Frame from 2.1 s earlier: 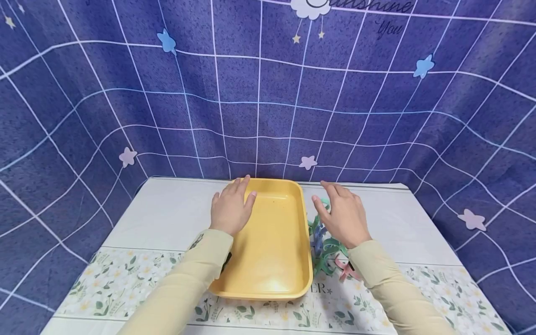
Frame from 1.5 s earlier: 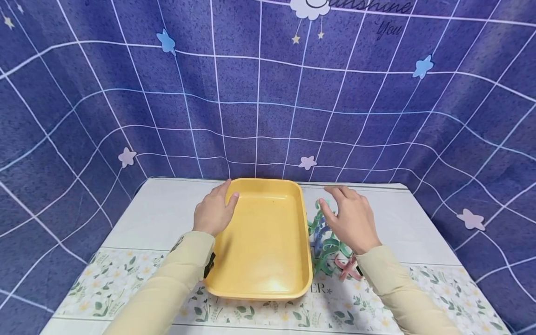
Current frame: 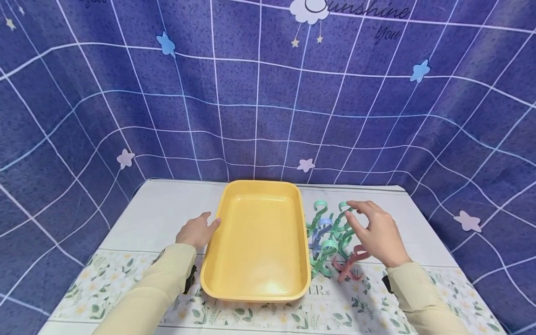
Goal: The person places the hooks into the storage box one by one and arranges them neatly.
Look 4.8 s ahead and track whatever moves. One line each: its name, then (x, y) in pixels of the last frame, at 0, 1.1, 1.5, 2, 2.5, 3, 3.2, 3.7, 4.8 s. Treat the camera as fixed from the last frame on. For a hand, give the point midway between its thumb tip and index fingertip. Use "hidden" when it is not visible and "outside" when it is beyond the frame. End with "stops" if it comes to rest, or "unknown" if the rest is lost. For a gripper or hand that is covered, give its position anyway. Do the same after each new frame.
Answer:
pink plastic claw hook: (349, 263) (349, 263) (349, 263) (349, 263) (351, 263) (350, 263) (350, 262) (354, 261) (360, 251)
left hand: (208, 216) (208, 230) (209, 233) stops
right hand: (340, 208) (354, 222) (354, 228) (354, 236) (352, 246) (354, 247) (354, 247) (356, 245) (365, 232)

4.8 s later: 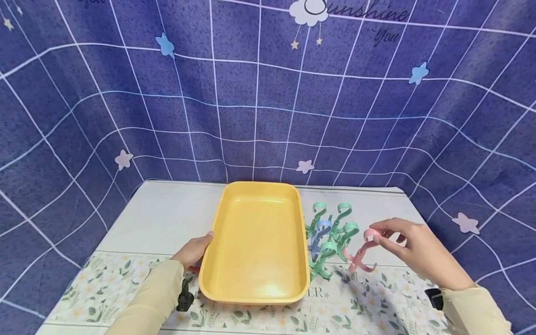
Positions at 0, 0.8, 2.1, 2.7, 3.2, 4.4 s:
pink plastic claw hook: (360, 253) (361, 235) (320, 218) (299, 221) (285, 232) (263, 228)
right hand: (364, 234) (363, 215) (323, 196) (298, 199) (281, 210) (257, 210)

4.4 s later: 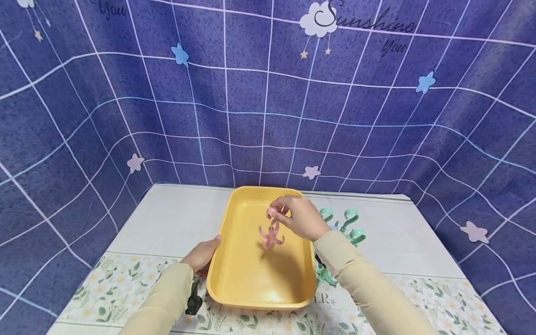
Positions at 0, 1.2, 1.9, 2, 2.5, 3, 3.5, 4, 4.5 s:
pink plastic claw hook: (271, 232) (255, 224) (247, 224) (247, 223) stops
right hand: (265, 213) (248, 209) (240, 208) (240, 207) (241, 204) (241, 203) (241, 204) (242, 203) (245, 199)

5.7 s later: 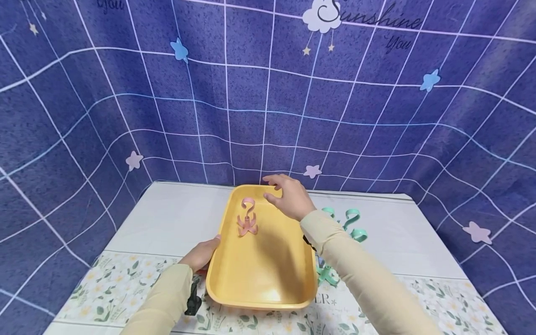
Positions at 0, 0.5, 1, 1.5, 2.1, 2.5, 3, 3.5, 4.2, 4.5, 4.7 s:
right hand: (258, 187) (261, 189) (271, 188) (284, 186) (296, 195) (307, 197) (321, 201) (330, 211) (333, 229) (333, 238) (332, 243)

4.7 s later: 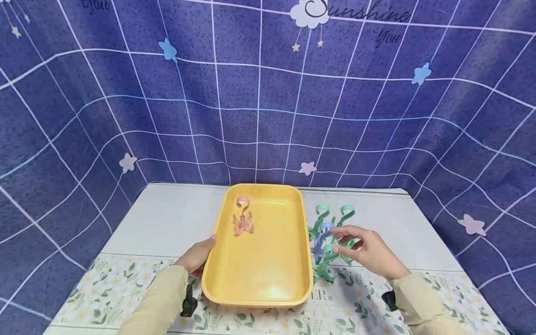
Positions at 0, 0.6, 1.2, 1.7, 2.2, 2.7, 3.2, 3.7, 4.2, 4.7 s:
green plastic claw hook: (324, 264) (324, 264) (324, 264) (324, 264) (325, 264) (327, 261) (330, 255) (329, 244) (320, 236) (312, 231)
right hand: (326, 240) (324, 248) (325, 248) (327, 250) (327, 249) (329, 244) (331, 237) (331, 226) (325, 218) (316, 213)

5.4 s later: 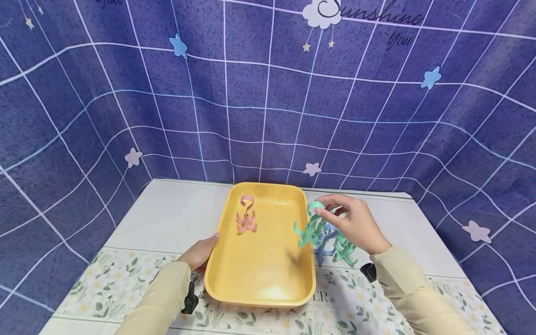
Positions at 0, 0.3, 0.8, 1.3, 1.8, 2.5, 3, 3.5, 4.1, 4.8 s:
green plastic claw hook: (310, 227) (307, 225) (302, 223) (296, 221) (292, 223) (285, 224) (280, 223) (277, 223) (272, 222) (272, 220)
right hand: (310, 207) (307, 205) (301, 202) (294, 202) (290, 205) (281, 206) (276, 208) (271, 208) (266, 207) (266, 203)

